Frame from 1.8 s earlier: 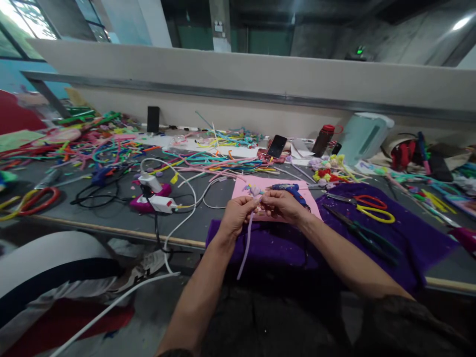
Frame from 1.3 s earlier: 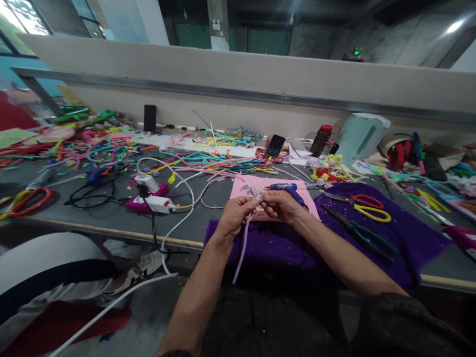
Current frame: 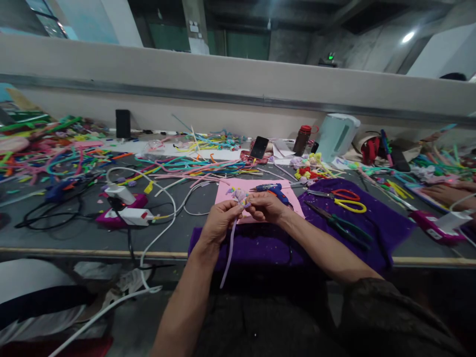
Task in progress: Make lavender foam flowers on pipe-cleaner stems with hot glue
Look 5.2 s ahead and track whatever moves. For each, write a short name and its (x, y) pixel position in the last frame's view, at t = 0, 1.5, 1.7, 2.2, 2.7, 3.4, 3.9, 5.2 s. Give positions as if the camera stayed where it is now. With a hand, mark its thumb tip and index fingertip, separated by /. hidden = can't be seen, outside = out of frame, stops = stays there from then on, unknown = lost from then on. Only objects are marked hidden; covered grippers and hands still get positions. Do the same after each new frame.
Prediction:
blue hot glue gun with orange trigger: (274, 189) (278, 173) (278, 179) (263, 193) (267, 204) (264, 205) stops
left hand: (245, 206)/(240, 214) (239, 202)/(235, 209) (238, 204)/(236, 209) (236, 205)/(236, 208) stops
right hand: (248, 201)/(251, 208) (281, 179)/(277, 180) (277, 188)/(273, 183) (264, 208)/(260, 208) (265, 216)/(266, 216) (263, 215)/(263, 213) (262, 216)/(262, 210) (262, 219)/(260, 209)

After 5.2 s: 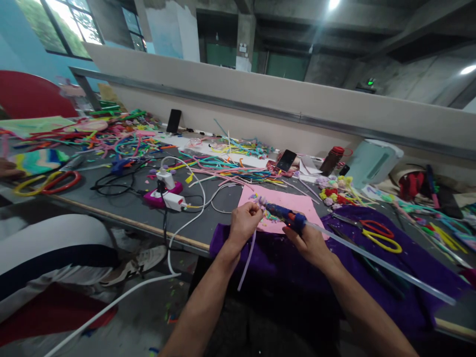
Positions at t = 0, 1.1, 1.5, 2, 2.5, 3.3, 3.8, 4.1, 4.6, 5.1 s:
lavender foam flower on pipe-cleaner stem: (254, 234) (254, 231) (255, 232) (254, 238) (251, 243) (251, 248) stops
blue hot glue gun with orange trigger: (290, 217) (305, 197) (293, 200) stops
left hand: (260, 211)/(260, 217) (263, 209)/(261, 214) (267, 209)/(262, 215) (272, 217)/(267, 223) (276, 225)/(273, 231) (279, 231)/(273, 236) stops
right hand: (287, 229)/(285, 219) (297, 197)/(299, 202) (295, 198)/(297, 207) (279, 222)/(275, 218) (292, 212)/(290, 212) (287, 221)/(282, 220) (286, 222)/(281, 221) (286, 223)/(280, 222) (295, 214)/(285, 207) (286, 233)/(276, 220)

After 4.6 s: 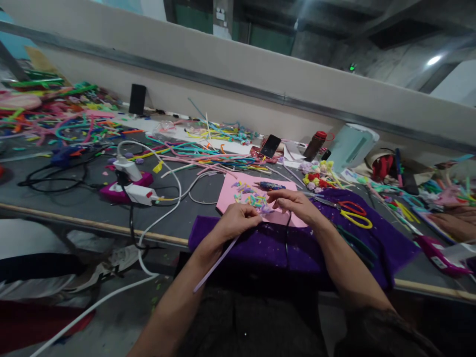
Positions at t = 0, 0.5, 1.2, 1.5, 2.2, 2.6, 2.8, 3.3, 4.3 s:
right hand: (278, 202)/(268, 195) (269, 222)/(259, 209) (271, 212)/(268, 209) (276, 207)/(274, 208) (270, 210)/(266, 211) (270, 210)/(266, 210) (270, 210)/(266, 210) (275, 204)/(269, 201) (269, 212)/(262, 200)

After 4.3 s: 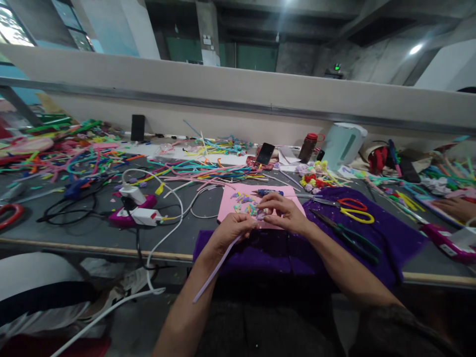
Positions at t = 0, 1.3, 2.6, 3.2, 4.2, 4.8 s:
lavender foam flower on pipe-cleaner stem: (231, 246) (243, 222) (256, 232) (247, 243) (243, 243) (242, 247)
left hand: (257, 222)/(256, 229) (249, 197)/(255, 197) (252, 217)/(253, 217) (255, 219)/(248, 221) stops
right hand: (266, 219)/(257, 208) (247, 209)/(248, 214) (254, 227)/(251, 235) (259, 214)/(258, 221) (264, 207)/(262, 212) (262, 209)/(262, 216)

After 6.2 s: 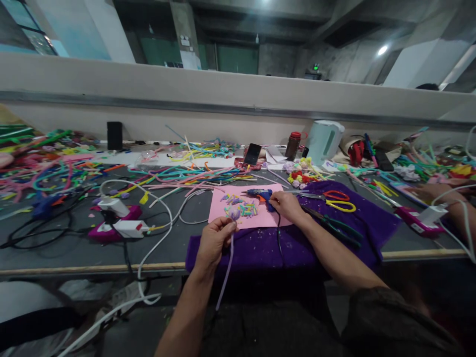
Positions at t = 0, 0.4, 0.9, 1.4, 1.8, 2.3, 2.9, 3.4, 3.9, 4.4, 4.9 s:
lavender foam flower on pipe-cleaner stem: (232, 248) (233, 247) (233, 246) (230, 238) (244, 231) (245, 235) (245, 238) (243, 237) (244, 234) (243, 239) (242, 240)
left hand: (237, 224)/(234, 225) (232, 220)/(229, 222) (233, 222)/(230, 222) (233, 217)/(231, 213) (228, 212)/(231, 209) (232, 216)/(232, 212) (232, 218)/(230, 216) (236, 221)/(236, 212) (236, 224)/(235, 217) (235, 219)/(233, 215) (235, 220)/(234, 216)
right hand: (271, 201)/(271, 202) (270, 210)/(271, 206) (272, 209)/(273, 205) (235, 223)/(235, 219) (233, 215)/(237, 223) (234, 221)/(239, 229) (233, 224)/(239, 233) (236, 223)/(238, 231) (239, 220)/(240, 225) (237, 225)/(237, 230) (236, 226)/(236, 231)

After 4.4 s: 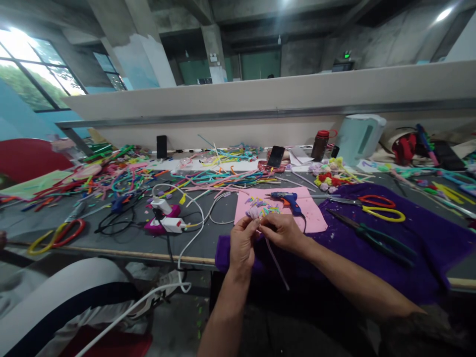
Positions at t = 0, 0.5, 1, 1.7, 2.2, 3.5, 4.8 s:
left hand: (259, 221)/(257, 216) (259, 221)/(258, 218) (261, 221)/(262, 215) (251, 220)/(251, 237) (259, 224)/(259, 225) (256, 216)/(253, 214) (265, 220)/(262, 220)
right hand: (261, 227)/(261, 231) (260, 228)/(260, 232) (262, 221)/(263, 227) (265, 215)/(267, 224) (265, 214)/(267, 224) (261, 225)/(254, 222) (383, 234)/(377, 227)

